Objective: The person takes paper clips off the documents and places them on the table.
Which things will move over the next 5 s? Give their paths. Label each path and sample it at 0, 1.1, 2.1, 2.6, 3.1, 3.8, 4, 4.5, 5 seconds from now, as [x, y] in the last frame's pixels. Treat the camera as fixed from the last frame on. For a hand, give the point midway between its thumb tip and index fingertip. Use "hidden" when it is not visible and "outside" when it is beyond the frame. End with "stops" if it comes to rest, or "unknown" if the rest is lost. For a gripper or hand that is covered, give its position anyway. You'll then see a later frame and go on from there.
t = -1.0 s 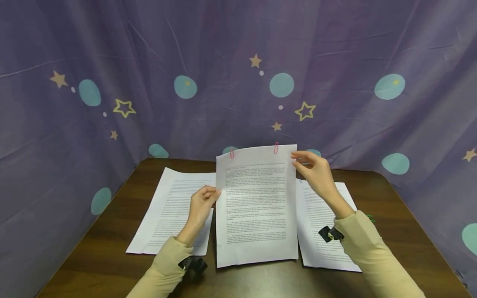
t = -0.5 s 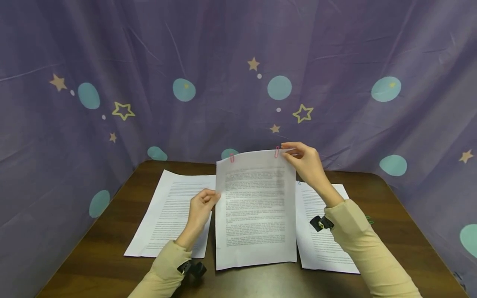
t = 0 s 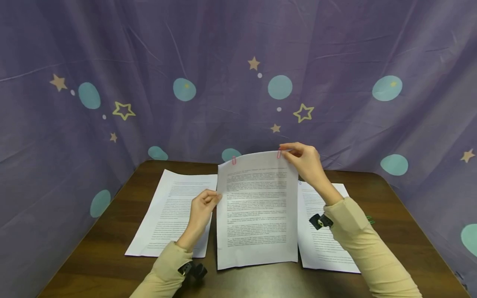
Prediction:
pink paper clip: [279, 153] [285, 153] [309, 170] [327, 184] [351, 202] [372, 223] [373, 227] [378, 230] [378, 232]
right hand: [275, 150] [283, 147] [308, 165] [324, 179] [348, 196] [367, 218] [370, 222] [376, 228] [377, 230]

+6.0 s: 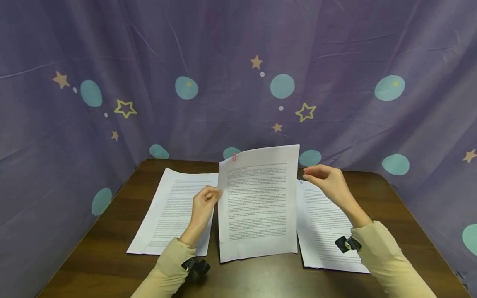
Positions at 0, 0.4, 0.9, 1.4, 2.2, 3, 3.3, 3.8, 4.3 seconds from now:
pink paper clip: [234, 157] [235, 158] [236, 158] [237, 159] [240, 161] [255, 160] [264, 163] [280, 169] [299, 178]
right hand: [299, 174] [275, 165] [255, 161] [237, 155] [236, 158] [249, 155] [258, 157] [275, 162] [296, 172]

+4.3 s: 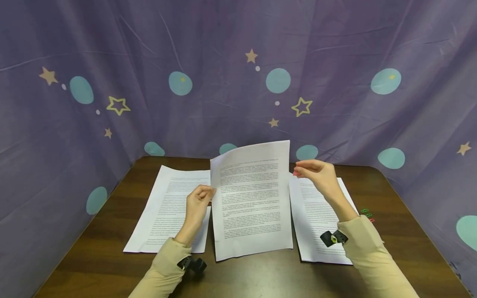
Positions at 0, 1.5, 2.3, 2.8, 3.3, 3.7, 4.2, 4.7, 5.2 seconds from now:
pink paper clip: [296, 174] [349, 200] [373, 223] [374, 224] stops
right hand: [293, 168] [347, 194] [370, 220] [375, 224] [375, 224] [370, 221] [350, 207] [322, 199] [290, 195]

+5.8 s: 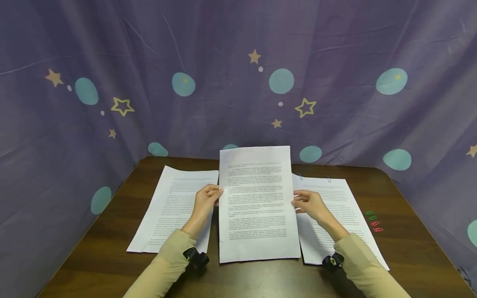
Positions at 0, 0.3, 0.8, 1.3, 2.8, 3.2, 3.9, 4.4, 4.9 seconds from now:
left hand: [217, 190] [218, 188] [219, 191] [219, 193] [219, 192] [228, 189] [259, 193] [276, 199] [288, 201]
right hand: [288, 197] [286, 199] [283, 201] [283, 203] [284, 204] [296, 202] [327, 202] [342, 203] [345, 203]

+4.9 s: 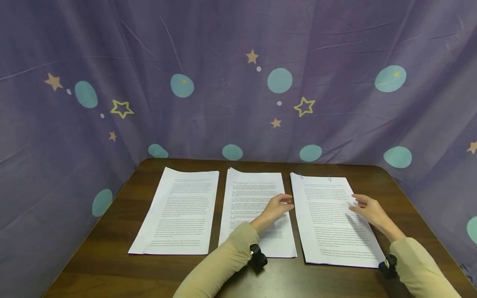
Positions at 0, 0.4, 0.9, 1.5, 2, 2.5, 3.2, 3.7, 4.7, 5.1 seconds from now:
white printed document: [334, 219] [333, 219] [333, 218] [333, 219] [325, 213] [314, 209] [299, 207] [287, 206] [272, 208] [270, 207]
blue paper clip: [330, 179] [330, 178] [329, 179] [328, 179] [328, 168] [320, 162] [309, 156] [298, 153] [286, 151] [285, 151]
left hand: [288, 200] [289, 203] [293, 202] [292, 207] [283, 204] [272, 200] [257, 196] [245, 195] [231, 198] [229, 198]
right hand: [345, 201] [347, 203] [348, 205] [347, 206] [347, 205] [340, 198] [329, 193] [318, 194] [306, 193] [304, 185]

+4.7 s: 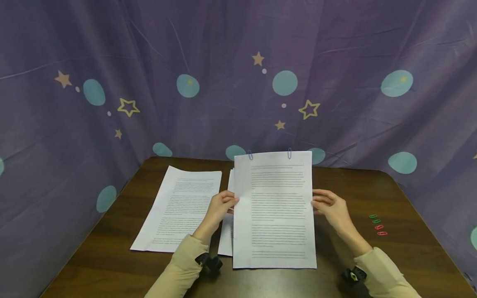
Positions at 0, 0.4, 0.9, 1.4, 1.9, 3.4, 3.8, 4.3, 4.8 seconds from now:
blue paper clip: [289, 153] [288, 153] [288, 154] [288, 155] [290, 156] [305, 153] [317, 166] [327, 185] [346, 204]
right hand: [308, 196] [306, 188] [302, 168] [293, 156] [288, 152] [304, 149] [314, 161] [325, 180] [345, 199]

